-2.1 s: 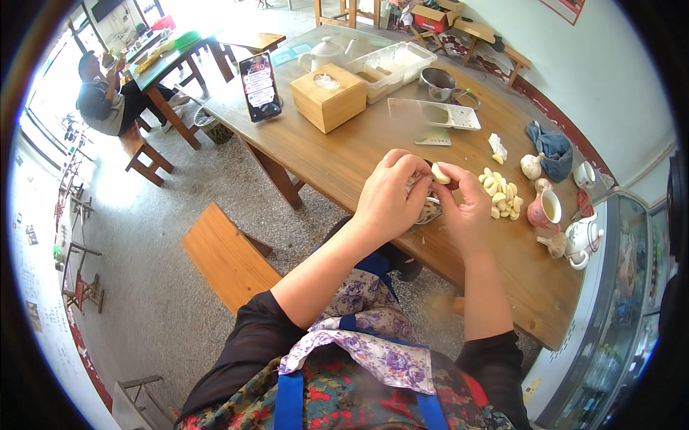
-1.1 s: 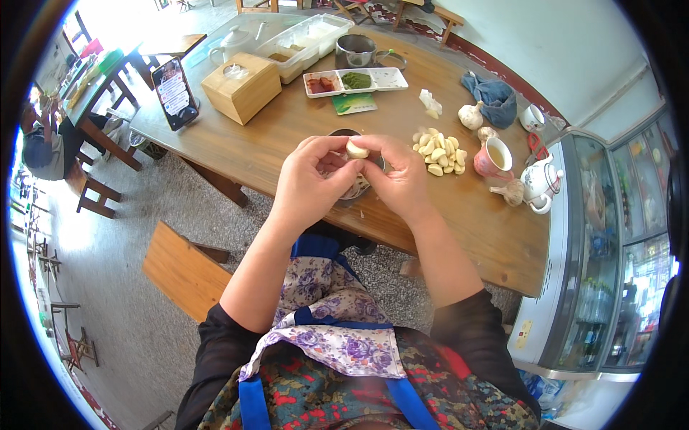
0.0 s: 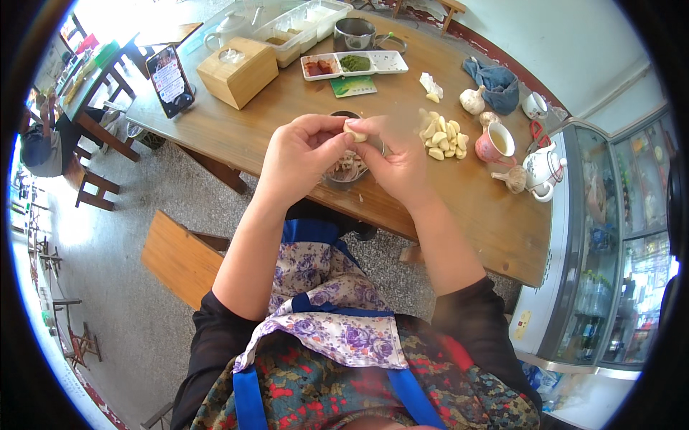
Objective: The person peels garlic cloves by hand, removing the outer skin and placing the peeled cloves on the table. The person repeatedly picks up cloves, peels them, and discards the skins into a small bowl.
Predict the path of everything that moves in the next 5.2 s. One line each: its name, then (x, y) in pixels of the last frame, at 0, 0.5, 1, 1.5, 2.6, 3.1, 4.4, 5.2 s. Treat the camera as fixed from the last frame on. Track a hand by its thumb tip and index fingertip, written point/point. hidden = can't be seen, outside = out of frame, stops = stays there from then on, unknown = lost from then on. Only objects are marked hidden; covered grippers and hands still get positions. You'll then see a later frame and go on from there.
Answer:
left hand: (347, 134)/(347, 125) (339, 142)/(334, 126) (347, 140)/(343, 138) (316, 126)/(314, 126) (337, 134)/(340, 131) (345, 143)/(347, 134) (343, 132)/(342, 131) (341, 131)/(344, 132)

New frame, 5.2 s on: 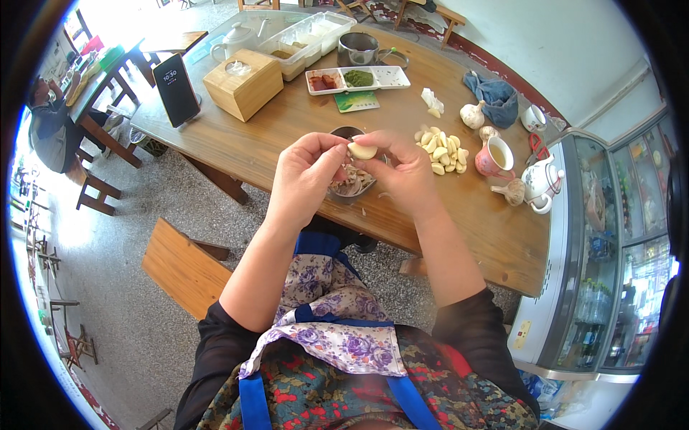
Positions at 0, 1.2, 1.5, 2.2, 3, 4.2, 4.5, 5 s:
left hand: (345, 146)/(348, 146) (344, 151)/(348, 147) (345, 148)/(346, 147) (344, 146)/(345, 151) (355, 141)/(355, 133) (346, 152)/(347, 153) (350, 154)/(352, 156) (345, 155)/(346, 149)
right hand: (356, 162)/(357, 142) (357, 162)/(357, 140) (367, 153)/(362, 140) (363, 154)/(366, 132) (370, 146)/(361, 124) (367, 150)/(353, 142) (366, 150)/(354, 143) (367, 146)/(357, 137)

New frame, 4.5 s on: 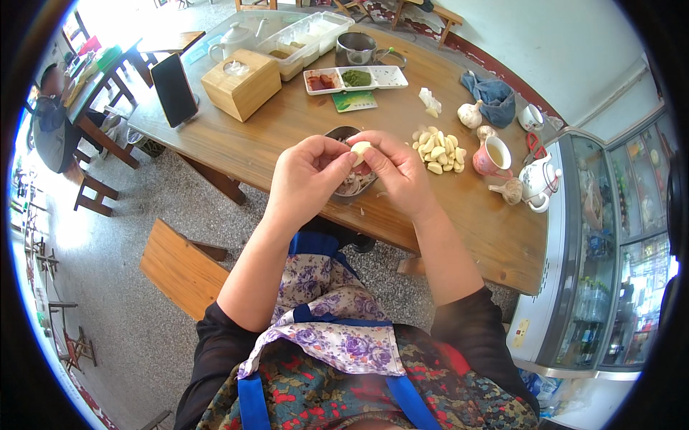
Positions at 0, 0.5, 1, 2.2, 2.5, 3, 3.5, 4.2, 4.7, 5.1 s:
pale garlic clove: (360, 152) (361, 147) (358, 150) (364, 150) (358, 155) (370, 140) (363, 145) (360, 140) stops
left hand: (348, 154)/(350, 156) (343, 155)/(344, 149) (342, 157)/(338, 152) (348, 157)/(349, 150) (338, 147)/(338, 144) (349, 155)/(349, 146) (339, 147)/(341, 140) (351, 153)/(342, 139) (346, 142)/(346, 136) (348, 145)/(343, 134)
right hand: (365, 150)/(352, 143) (365, 146)/(355, 137) (359, 153)/(354, 140) (371, 143)/(356, 137) (366, 147)/(352, 140) (379, 136)/(368, 126) (369, 143)/(358, 132) (364, 152)/(364, 130) (365, 152)/(365, 134) (361, 153)/(361, 138)

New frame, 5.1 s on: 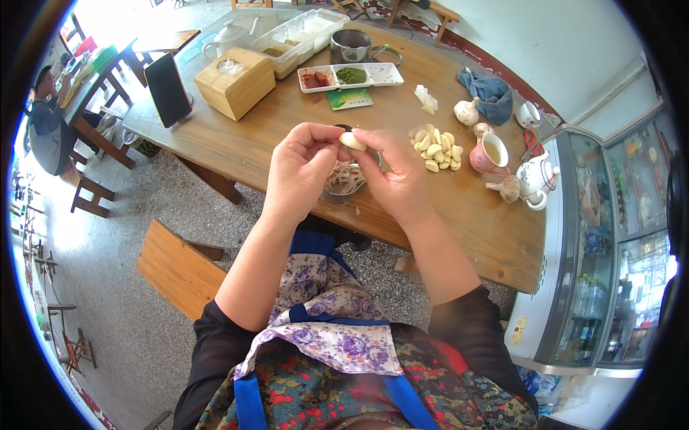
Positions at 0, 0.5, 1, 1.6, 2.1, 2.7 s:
pale garlic clove: (352, 141) (352, 141) (352, 141) (354, 144) (357, 137) (425, 104)
left hand: (343, 143)/(338, 132) (343, 141)/(340, 134) (342, 148)/(340, 131) (347, 156)/(350, 145) (326, 151)/(325, 145) (324, 157)/(325, 150)
right hand: (356, 151)/(356, 135) (356, 152)/(358, 136) (354, 152)/(355, 137) (354, 154)/(354, 138) (359, 150)/(363, 129) (426, 113)/(431, 103)

